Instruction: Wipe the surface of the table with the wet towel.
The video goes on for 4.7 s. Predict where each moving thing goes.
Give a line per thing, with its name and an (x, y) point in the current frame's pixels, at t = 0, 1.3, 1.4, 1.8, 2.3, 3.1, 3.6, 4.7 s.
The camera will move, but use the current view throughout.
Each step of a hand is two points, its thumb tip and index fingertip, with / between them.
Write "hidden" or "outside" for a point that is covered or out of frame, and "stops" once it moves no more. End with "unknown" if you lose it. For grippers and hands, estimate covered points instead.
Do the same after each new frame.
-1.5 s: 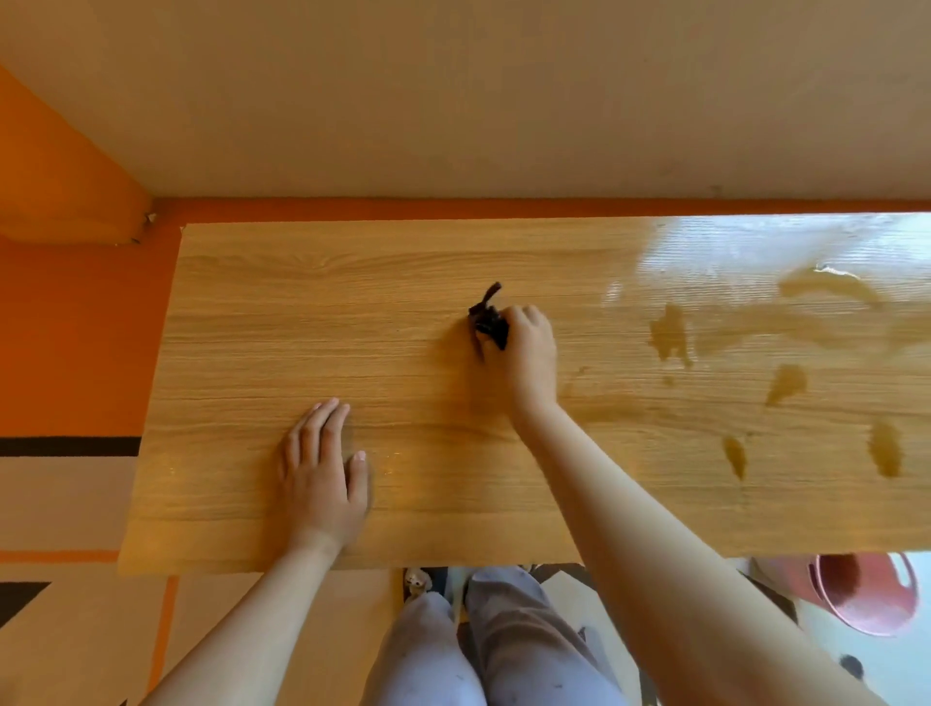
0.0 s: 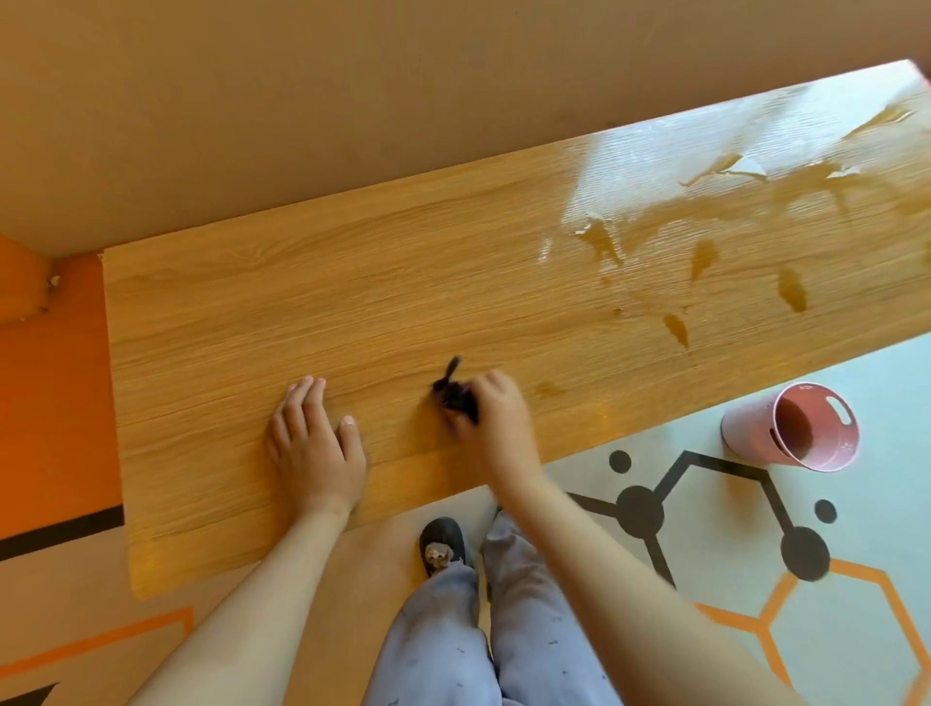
small purple and black towel: (455, 396) (581, 423) (494, 448) (535, 428) (727, 364) (597, 298) (543, 189) (558, 127)
left hand: (344, 419)/(318, 385) (343, 419)/(317, 384) (343, 417)/(318, 384) (432, 405)/(413, 365) (524, 375)/(496, 343) stops
right hand: (454, 411)/(462, 396) (574, 431)/(586, 423) (492, 462)/(501, 451) (530, 436)/(543, 431) (720, 371)/(729, 364) (602, 309)/(593, 291) (548, 194)/(542, 184) (559, 132)/(563, 127)

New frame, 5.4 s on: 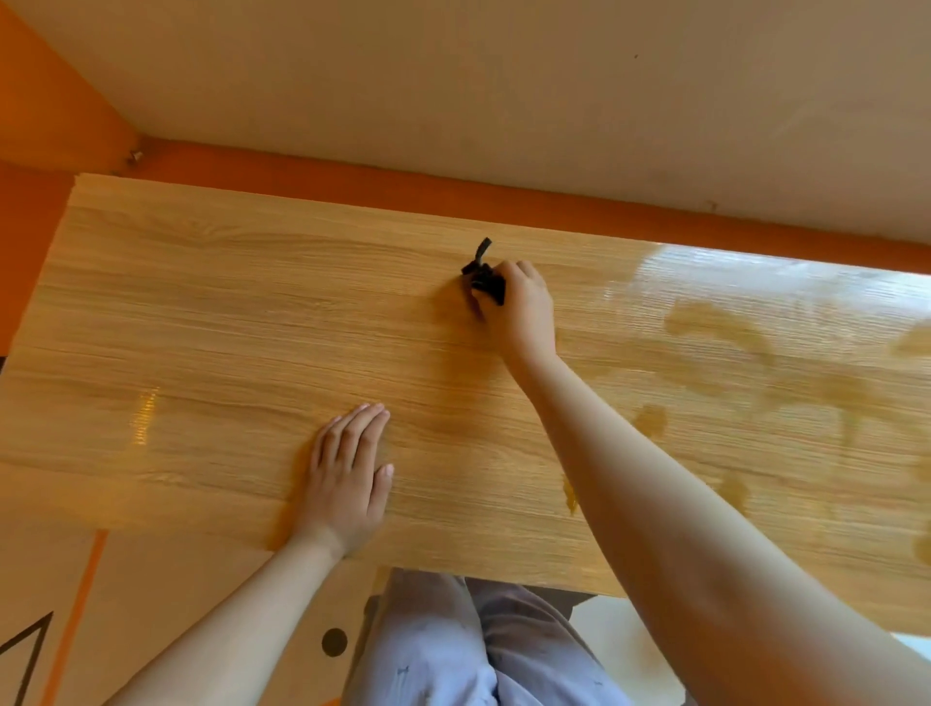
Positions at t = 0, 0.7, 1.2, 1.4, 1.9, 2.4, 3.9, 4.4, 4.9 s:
small purple and black towel: (483, 281) (503, 352) (512, 386) (520, 390) (541, 437) (675, 491) (662, 597) (600, 580) (663, 538)
left hand: (387, 460)/(382, 414) (389, 462)/(382, 415) (387, 463)/(382, 415) (387, 465)/(382, 413) (388, 465)/(383, 413) (388, 465)/(383, 415) (386, 462)/(387, 419) (570, 477)/(561, 433) (572, 474)/(558, 429)
right hand: (483, 288)/(492, 282) (500, 361)/(509, 353) (506, 402)/(517, 388) (515, 400)/(524, 391) (534, 448)/(545, 436) (661, 494)/(671, 496) (650, 602)/(663, 607) (595, 593)/(611, 583) (675, 550)/(667, 522)

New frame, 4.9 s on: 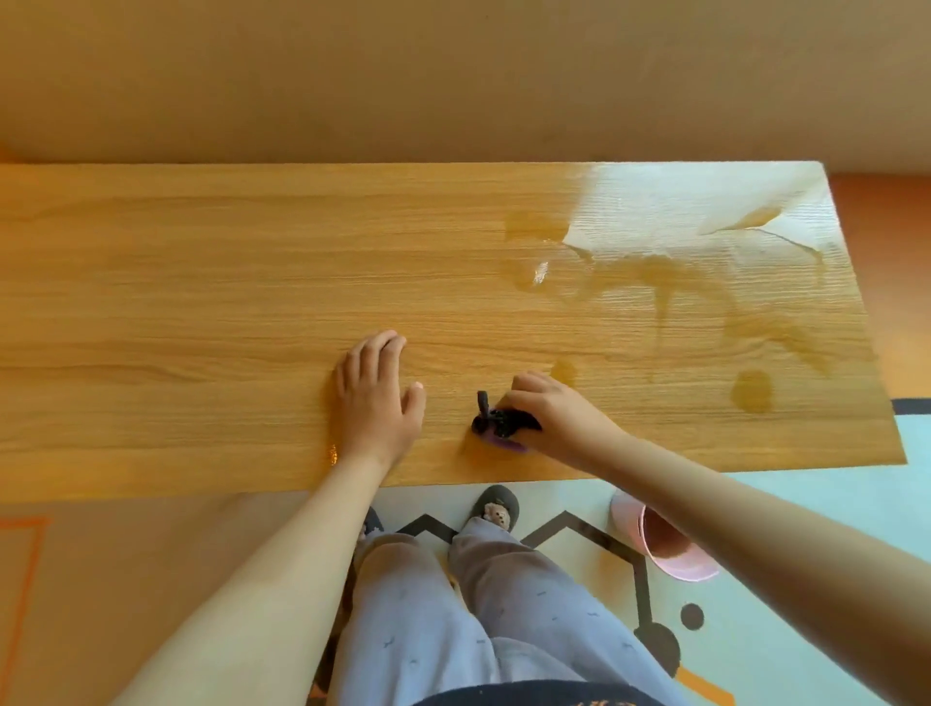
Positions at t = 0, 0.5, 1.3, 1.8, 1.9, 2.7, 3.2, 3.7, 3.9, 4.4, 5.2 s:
small purple and black towel: (500, 425) (508, 238) (507, 144) (617, 164) (655, 165) (542, 216) (542, 179) (555, 359) (555, 417) (544, 407) (504, 438)
right hand: (511, 433)/(504, 411) (511, 246)/(510, 231) (509, 150)/(513, 142) (616, 168)/(623, 165) (652, 168)/(661, 167) (544, 224)/(541, 206) (544, 185)/(542, 169) (563, 378)/(552, 352) (566, 438)/(551, 409) (549, 420)/(549, 398) (499, 447)/(510, 437)

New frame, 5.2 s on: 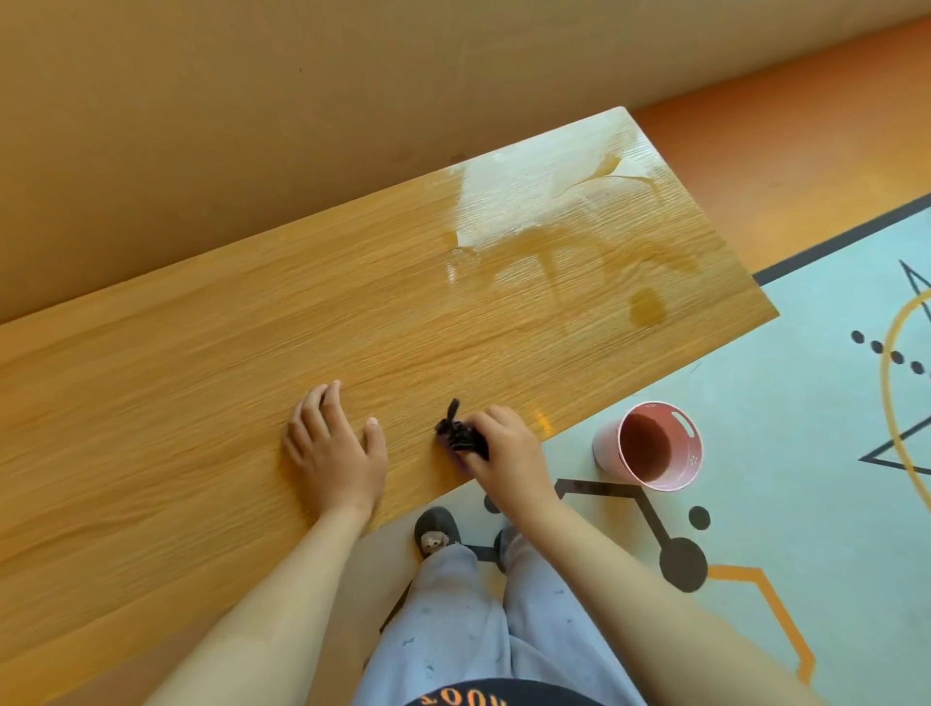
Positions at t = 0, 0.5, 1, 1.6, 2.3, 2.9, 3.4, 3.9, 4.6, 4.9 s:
small purple and black towel: (461, 437) (666, 355) (527, 365) (475, 349) (454, 309) (455, 269) (511, 183) (503, 140) (512, 145) (596, 106)
left hand: (369, 422)/(334, 390) (369, 423)/(332, 392) (417, 360)/(388, 332) (422, 360)/(390, 333) (422, 357)/(388, 334) (423, 355)/(388, 335) (421, 355)/(389, 335) (421, 358)/(388, 336) (434, 344)/(399, 324) (513, 313)/(475, 293)
right hand: (461, 447)/(467, 434) (665, 361)/(670, 363) (530, 376)/(536, 367) (478, 359)/(481, 346) (456, 320)/(457, 304) (459, 279)/(459, 267) (513, 191)/(520, 191) (506, 148)/(509, 146) (511, 147)/(514, 147) (597, 108)/(602, 112)

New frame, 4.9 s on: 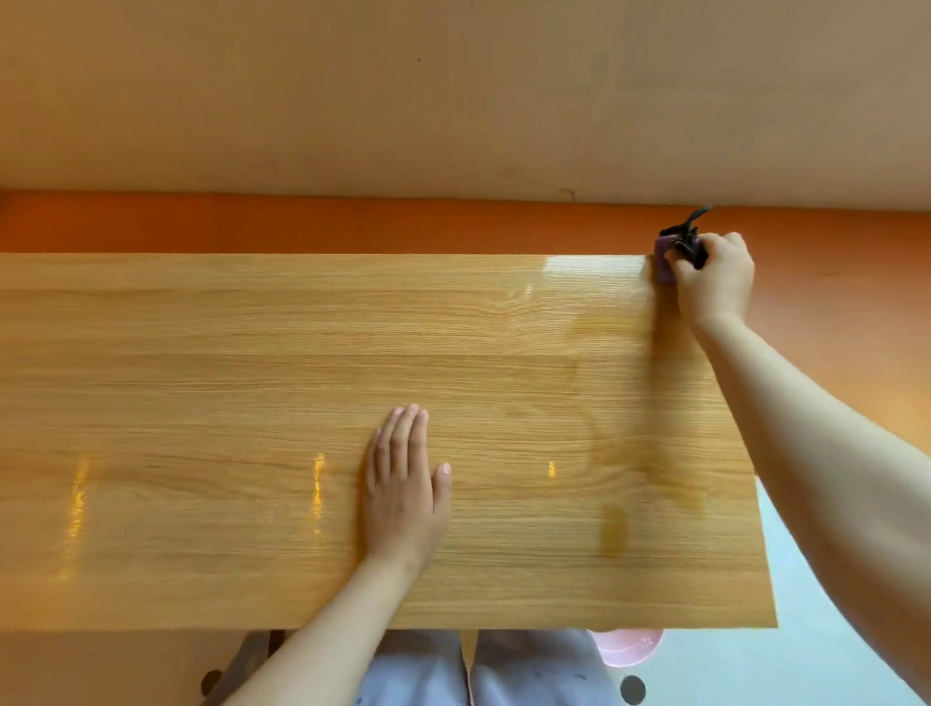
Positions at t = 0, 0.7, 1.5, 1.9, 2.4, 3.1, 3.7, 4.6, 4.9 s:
small purple and black towel: (679, 249) (622, 252) (602, 303) (550, 556) (538, 378) (684, 508) (779, 626) (772, 561) (577, 496)
right hand: (678, 253)/(686, 257) (619, 264)/(622, 258) (602, 312)/(610, 304) (559, 579)/(549, 546) (534, 388)/(543, 379) (674, 511)/(681, 509) (771, 629)/(771, 632) (770, 571)/(777, 574) (572, 509)/(584, 496)

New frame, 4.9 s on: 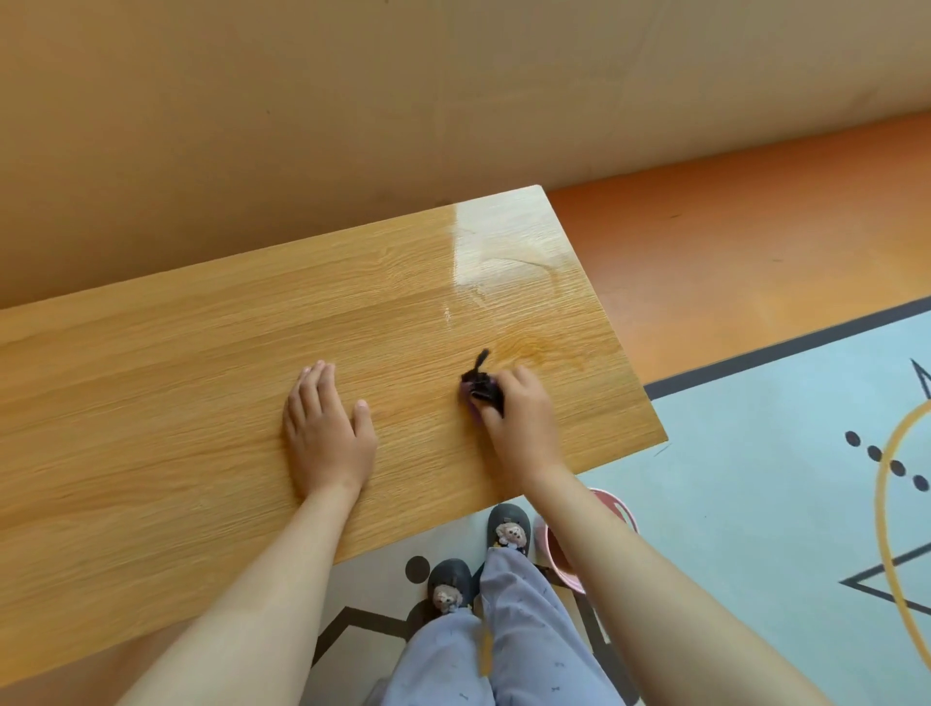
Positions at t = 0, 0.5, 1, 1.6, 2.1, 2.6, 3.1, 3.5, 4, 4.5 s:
small purple and black towel: (482, 389) (636, 347) (492, 332) (443, 318) (553, 271) (562, 235) (469, 232) (484, 215) (536, 182) (547, 186)
right hand: (480, 400)/(488, 388) (635, 353)/(641, 351) (495, 345)/(497, 334) (447, 329)/(449, 316) (553, 279)/(558, 272) (565, 240)/(569, 238) (471, 238)/(476, 237) (486, 221)/(490, 219) (539, 183)/(544, 184) (547, 189)/(549, 192)

